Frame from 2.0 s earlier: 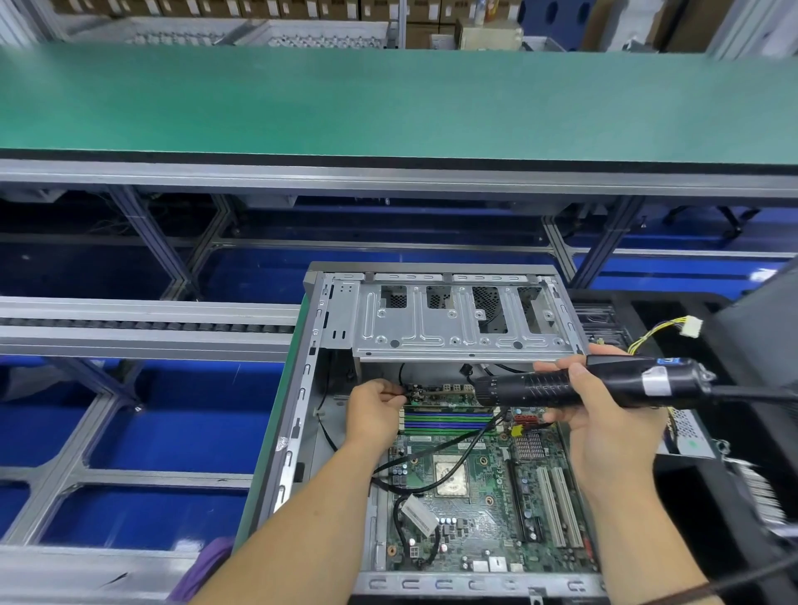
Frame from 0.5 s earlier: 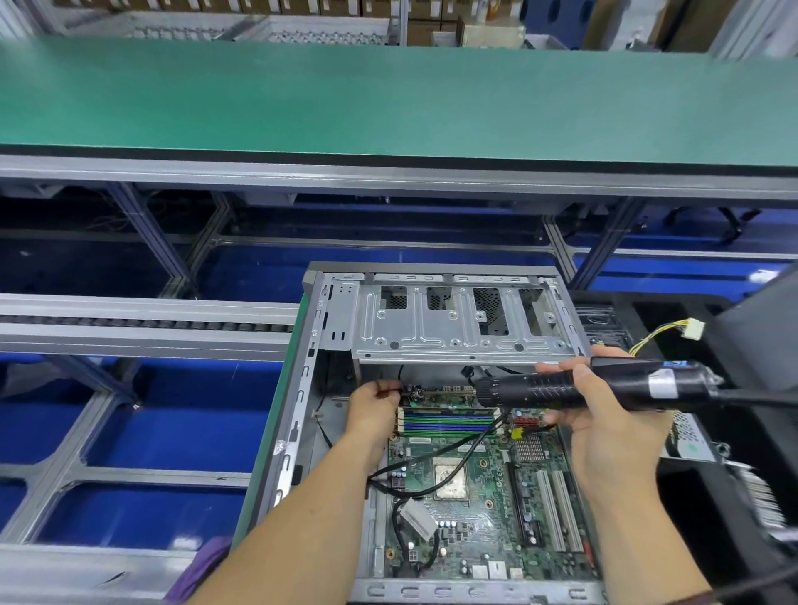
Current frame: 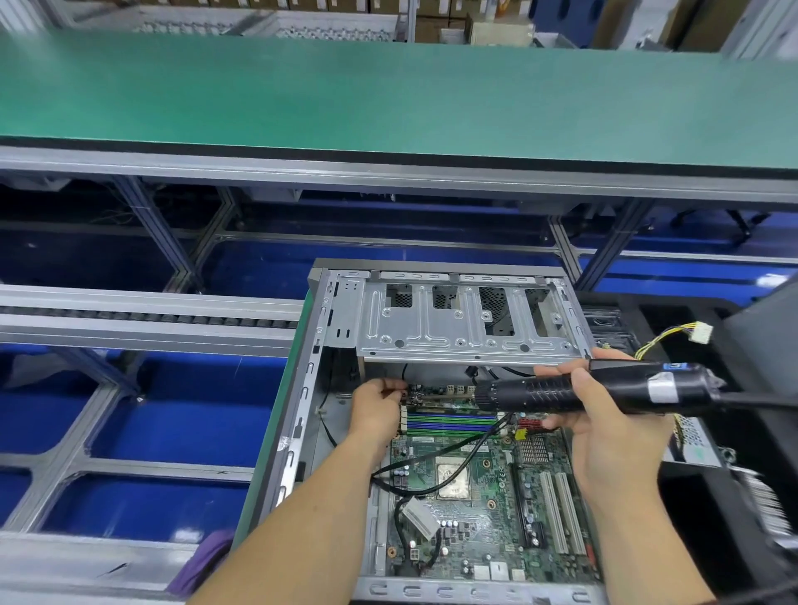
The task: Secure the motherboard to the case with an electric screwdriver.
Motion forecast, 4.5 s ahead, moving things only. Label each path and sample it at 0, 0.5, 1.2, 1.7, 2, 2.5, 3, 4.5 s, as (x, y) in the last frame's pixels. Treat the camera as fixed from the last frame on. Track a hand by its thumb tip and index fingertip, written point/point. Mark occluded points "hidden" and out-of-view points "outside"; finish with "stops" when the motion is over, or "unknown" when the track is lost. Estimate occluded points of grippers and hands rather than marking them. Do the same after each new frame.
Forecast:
black electric screwdriver: (598, 389) (598, 387) (600, 387) (599, 387) (600, 386) (598, 387) (596, 388) (561, 371)
left hand: (395, 398)/(407, 387) (394, 398)/(410, 390) (394, 395)/(408, 388) (402, 398)/(407, 392) (398, 395)/(400, 384) (394, 398)/(401, 384) (391, 396)/(399, 389) (389, 416)/(385, 421)
right hand: (573, 372)/(594, 357) (574, 368)/(594, 353) (571, 371)/(594, 352) (572, 370)/(595, 350) (572, 369)/(598, 351) (570, 371)/(595, 351) (566, 373)/(592, 353) (529, 361)/(550, 337)

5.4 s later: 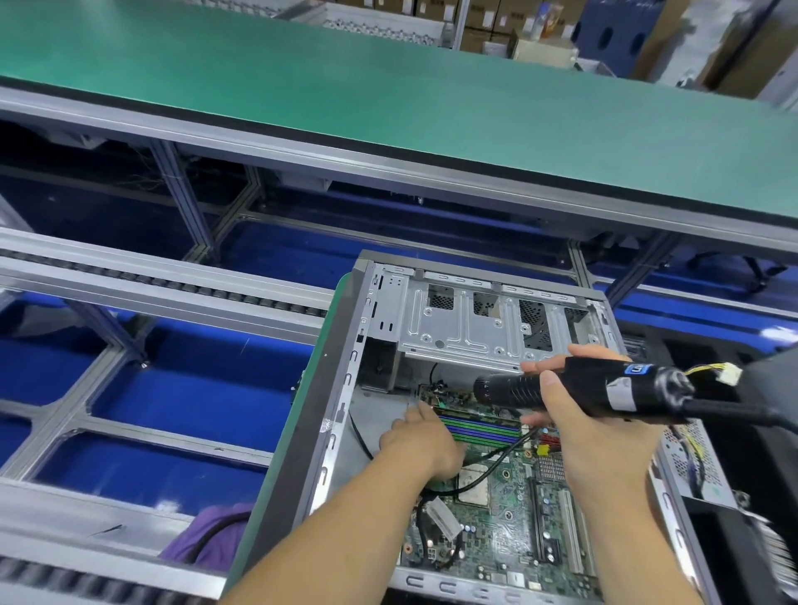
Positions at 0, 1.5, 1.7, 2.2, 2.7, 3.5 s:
black electric screwdriver: (583, 388) (546, 367) (543, 366) (545, 366) (533, 360) (530, 360)
left hand: (461, 443)/(417, 397) (458, 441)/(417, 397) (458, 442)/(419, 397) (436, 430)/(429, 404) (415, 435)/(427, 402) (417, 434)/(428, 421)
right hand: (540, 374)/(571, 353) (505, 363)/(516, 351) (501, 365)/(511, 358) (497, 363)/(513, 342) (494, 357)/(510, 333) (485, 362)/(492, 355)

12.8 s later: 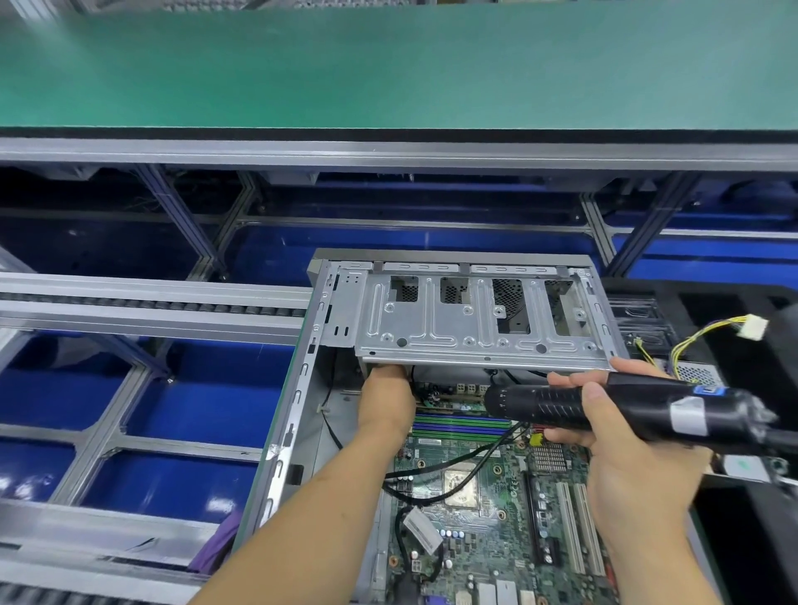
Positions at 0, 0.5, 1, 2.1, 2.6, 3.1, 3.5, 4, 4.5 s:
black electric screwdriver: (626, 408) (625, 407) (623, 406) (619, 414) (623, 419) (551, 390) (522, 388) (519, 358) (556, 369)
right hand: (581, 379)/(576, 365) (585, 380)/(570, 367) (588, 381)/(593, 363) (579, 393)/(615, 372) (579, 400)/(612, 376) (502, 384)/(522, 347) (480, 389)/(491, 348) (475, 351)/(487, 328) (496, 354)/(521, 332)

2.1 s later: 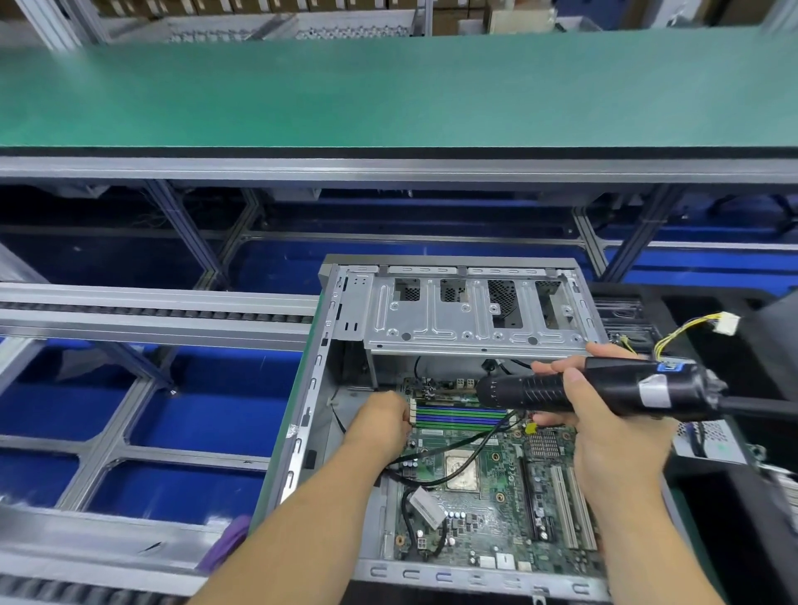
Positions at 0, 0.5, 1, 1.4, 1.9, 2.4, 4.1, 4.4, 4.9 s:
black electric screwdriver: (598, 389) (601, 392) (536, 359) (511, 358) (508, 333) (538, 341) (478, 343) (474, 339) (478, 336)
left hand: (401, 422)/(402, 432) (403, 427)/(405, 428) (384, 453)/(377, 443) (404, 443)/(389, 438) (415, 415)/(409, 379) (419, 414)/(412, 401) (393, 442)/(384, 442) (393, 430)/(392, 426) (402, 430)/(405, 426)
right hand: (564, 374)/(593, 351) (564, 378)/(590, 354) (495, 357)/(511, 325) (477, 360)/(485, 327) (472, 330)/(481, 308) (490, 333)/(509, 310) (441, 344)/(443, 325) (438, 340)/(441, 319) (441, 338)/(444, 317)

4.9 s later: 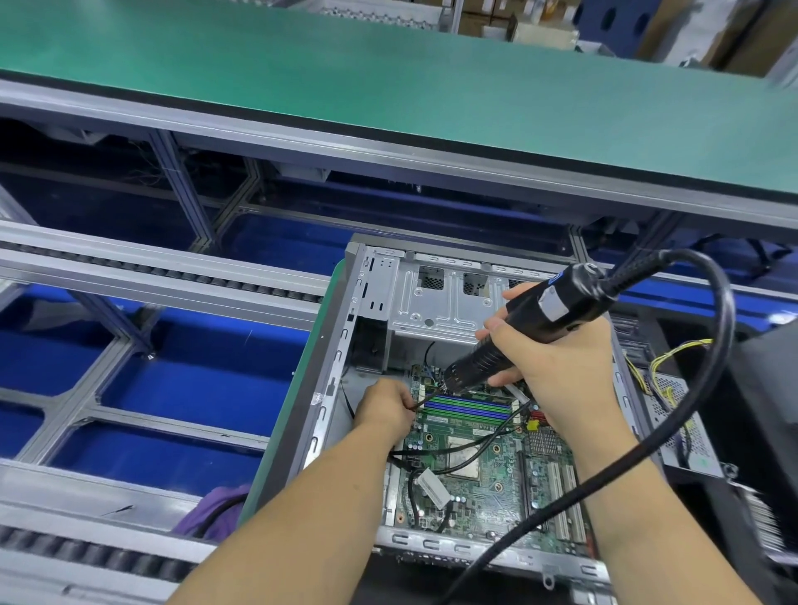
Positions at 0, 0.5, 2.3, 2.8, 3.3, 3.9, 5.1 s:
black electric screwdriver: (526, 324) (522, 320) (479, 312) (536, 300) (632, 346) (669, 364) (723, 382)
left hand: (407, 415)/(412, 411) (405, 416)/(413, 410) (402, 415)/(394, 412) (402, 412)/(410, 407) (493, 401)/(507, 395) (524, 401)/(534, 404) (466, 402)/(468, 398)
right hand: (488, 323)/(496, 303) (486, 319)/(494, 293) (440, 327)/(446, 299) (493, 308)/(502, 280) (592, 340)/(606, 312) (617, 353)/(648, 335) (675, 358)/(705, 353)

